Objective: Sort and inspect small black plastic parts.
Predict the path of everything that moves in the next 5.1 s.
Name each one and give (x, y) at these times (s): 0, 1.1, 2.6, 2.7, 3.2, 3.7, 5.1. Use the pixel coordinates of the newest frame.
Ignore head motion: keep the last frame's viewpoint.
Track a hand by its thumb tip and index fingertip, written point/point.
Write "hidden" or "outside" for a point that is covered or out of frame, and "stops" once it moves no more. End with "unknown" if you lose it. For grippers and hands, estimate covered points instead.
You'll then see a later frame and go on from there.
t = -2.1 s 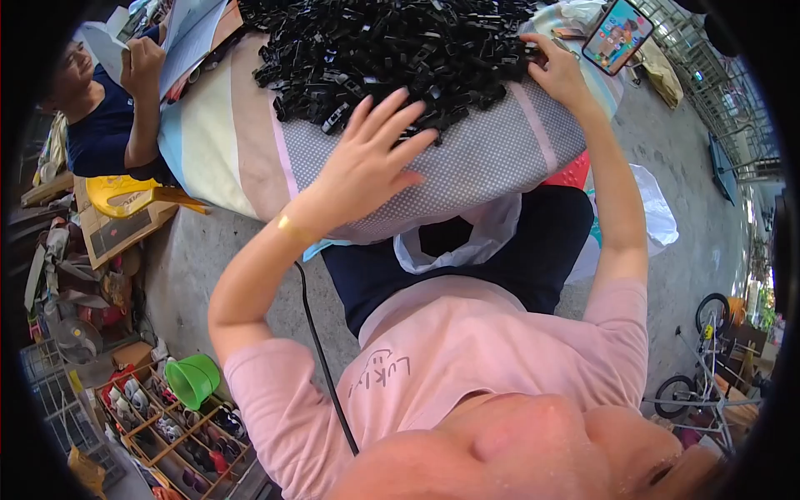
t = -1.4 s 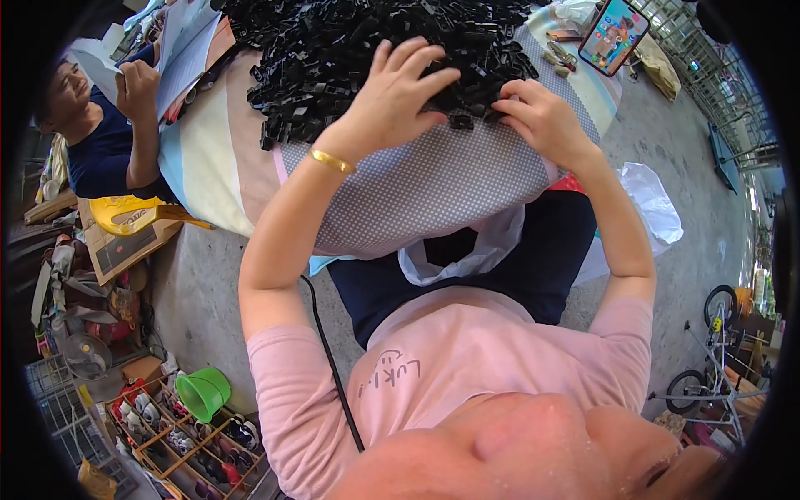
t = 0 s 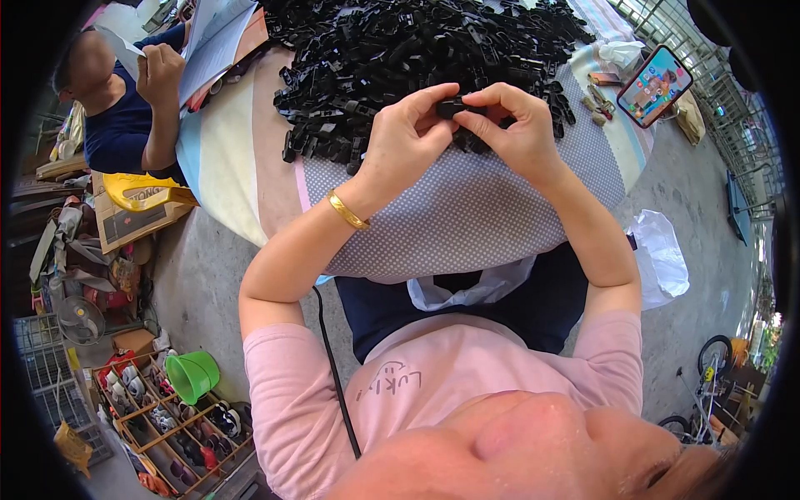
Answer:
small black plastic clip: (458, 107) (491, 228) (491, 244) stops
small black plastic clip: hidden hidden (460, 114) (463, 111) (466, 109) (466, 115) (480, 229)
left hand: (446, 120)/(451, 88) (485, 214)/(483, 195) (446, 124)/(455, 96) (446, 122)/(456, 98) (453, 117)/(446, 66) (458, 120)/(451, 77) (448, 119)/(453, 109)
right hand: (459, 121)/(466, 105) (483, 120)/(505, 108) (466, 124)/(462, 103) (468, 120)/(464, 98) (467, 128)/(459, 90) (483, 120)/(467, 109) (477, 109)/(473, 99)

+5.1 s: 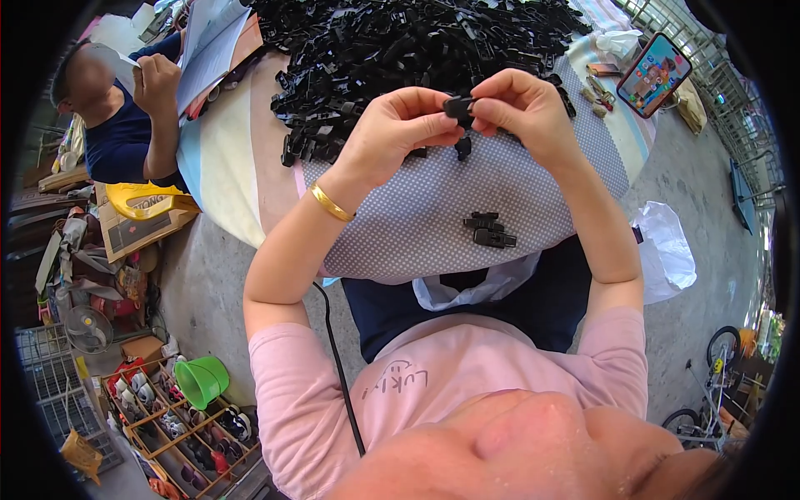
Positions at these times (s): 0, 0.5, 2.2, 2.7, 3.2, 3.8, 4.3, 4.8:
small black plastic clip: (460, 107) (462, 109) (474, 211) stops
small black plastic clip: hidden hidden (474, 109) (461, 111) (458, 106) (486, 200) stops
small black plastic clip: hidden hidden hidden hidden hidden (517, 135) (484, 112) (460, 128)
left hand: (445, 116)/(450, 106) (447, 116)/(448, 89) (448, 122)/(448, 87) (439, 115)/(449, 92) (449, 120)/(448, 81) (470, 208)/(480, 187) (416, 151)/(418, 140) (427, 100)/(435, 98)
right hand: (474, 105)/(470, 95) (458, 123)/(463, 91) (478, 111)/(464, 86) (461, 120)/(463, 98) (465, 117)/(459, 83) (502, 146)/(518, 128) (486, 111)/(477, 91) (466, 137)/(454, 115)

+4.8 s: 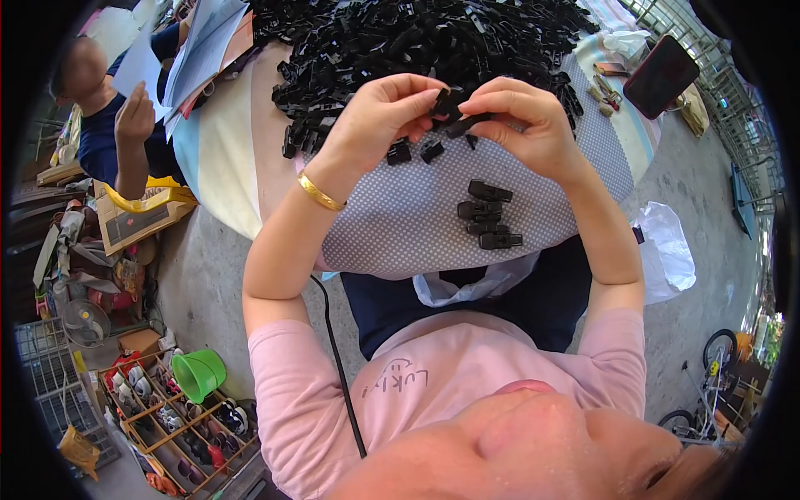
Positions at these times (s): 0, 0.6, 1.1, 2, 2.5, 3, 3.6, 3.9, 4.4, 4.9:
small black plastic clip: (468, 122) (471, 108) (472, 114) (520, 220) stops
small black plastic clip: hidden hidden hidden (501, 112) (488, 94) (461, 119) (477, 109) (478, 110) (496, 187) (473, 173)
left hand: (433, 93)/(441, 92) (452, 117)/(454, 97) (454, 122)/(461, 102) (449, 165)/(444, 142) (434, 100)/(447, 94) (452, 115)/(462, 109) (456, 117)/(460, 101) (458, 120)/(462, 101) (479, 200)/(484, 179) (400, 133)/(403, 114)
right hand: (472, 132)/(461, 109) (470, 118)/(466, 91) (468, 147)/(468, 98) (495, 115)/(492, 103) (483, 107)/(475, 78) (468, 133)/(457, 107) (470, 129)/(461, 91) (473, 126)/(466, 93) (502, 109)/(511, 94) (494, 90)/(498, 76)

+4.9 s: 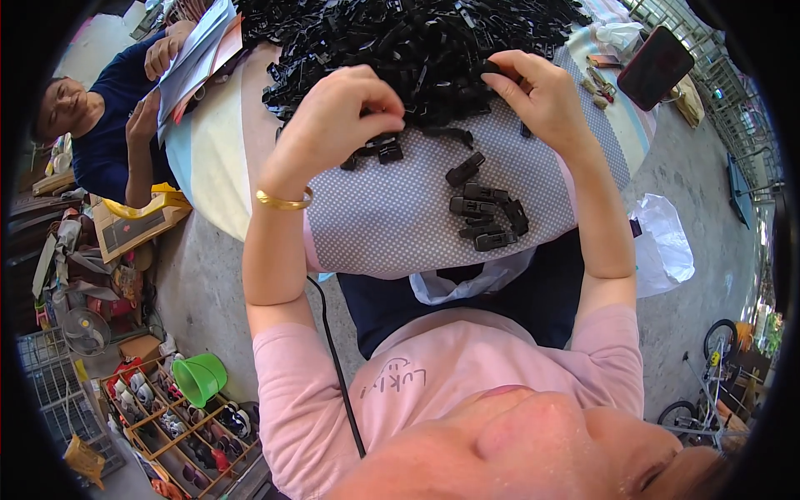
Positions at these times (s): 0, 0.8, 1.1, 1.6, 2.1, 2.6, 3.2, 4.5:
small black plastic clip: (491, 69) (455, 98) (454, 103) (448, 98) (458, 99) (468, 183) (462, 191) (462, 191)
small black plastic clip: hidden hidden hidden hidden hidden hidden (500, 76) (467, 96)
left hand: (392, 131)/(396, 112) (421, 103)/(426, 102) (427, 92)/(439, 91) (439, 107)/(444, 84) (445, 110)/(446, 72) (467, 195)/(482, 173) (422, 145)/(412, 125) (429, 95)/(431, 64)
right hand: (487, 85)/(491, 71) (466, 103)/(451, 88) (469, 104)/(450, 88) (459, 110)/(455, 92) (463, 116)/(456, 81) (497, 100)/(518, 102) (503, 90)/(509, 83) (467, 107)/(453, 83)

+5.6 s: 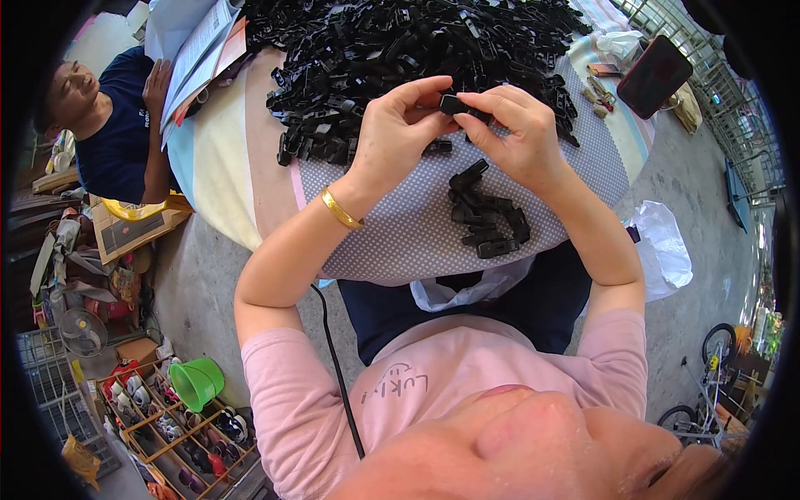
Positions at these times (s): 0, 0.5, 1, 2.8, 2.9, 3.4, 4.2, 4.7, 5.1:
small black plastic clip: (462, 107) (457, 110) (457, 101) (502, 222) stops
small black plastic clip: hidden hidden hidden (468, 63) (467, 60) (451, 88) (425, 93) (432, 90) (434, 90)
left hand: (442, 117)/(448, 83) (438, 116)/(447, 85) (447, 111)/(448, 78) (403, 78)/(404, 58) (403, 76)/(402, 51) (394, 114)/(394, 101) (431, 106)/(413, 77) (432, 105)/(432, 73) (432, 100)/(426, 44)
right hand: (459, 122)/(463, 100) (459, 124)/(461, 101) (470, 118)/(463, 83) (467, 74)/(468, 62) (466, 64)/(465, 54) (455, 94)/(441, 78) (439, 110)/(428, 88) (443, 105)/(437, 81) (452, 105)/(439, 76)

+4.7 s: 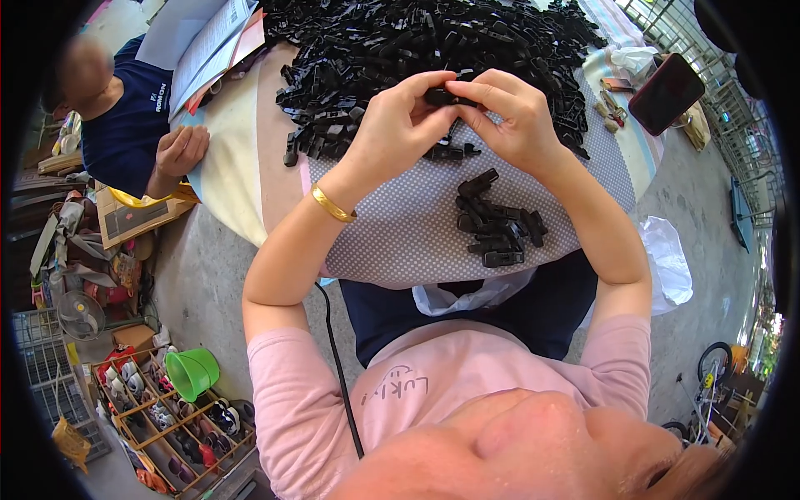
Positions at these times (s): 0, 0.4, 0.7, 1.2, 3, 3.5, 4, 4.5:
small black plastic clip: (446, 96) (449, 97) (489, 167) (500, 214) stops
small black plastic clip: hidden hidden hidden (469, 97) (453, 88) (448, 83) (457, 91) (457, 204)
left hand: (446, 111)/(448, 80) (446, 106)/(443, 50) (478, 176)/(483, 148) (393, 105)/(387, 91) (436, 93)/(439, 67) (441, 93)/(442, 62) (448, 102)/(442, 64) (424, 223)/(438, 184)
right hand: (456, 112)/(452, 88) (466, 113)/(454, 83) (472, 99)/(455, 115) (474, 108)/(481, 100) (467, 87)/(454, 74) (462, 96)/(457, 79) (459, 107)/(457, 76) (435, 160)/(418, 145)

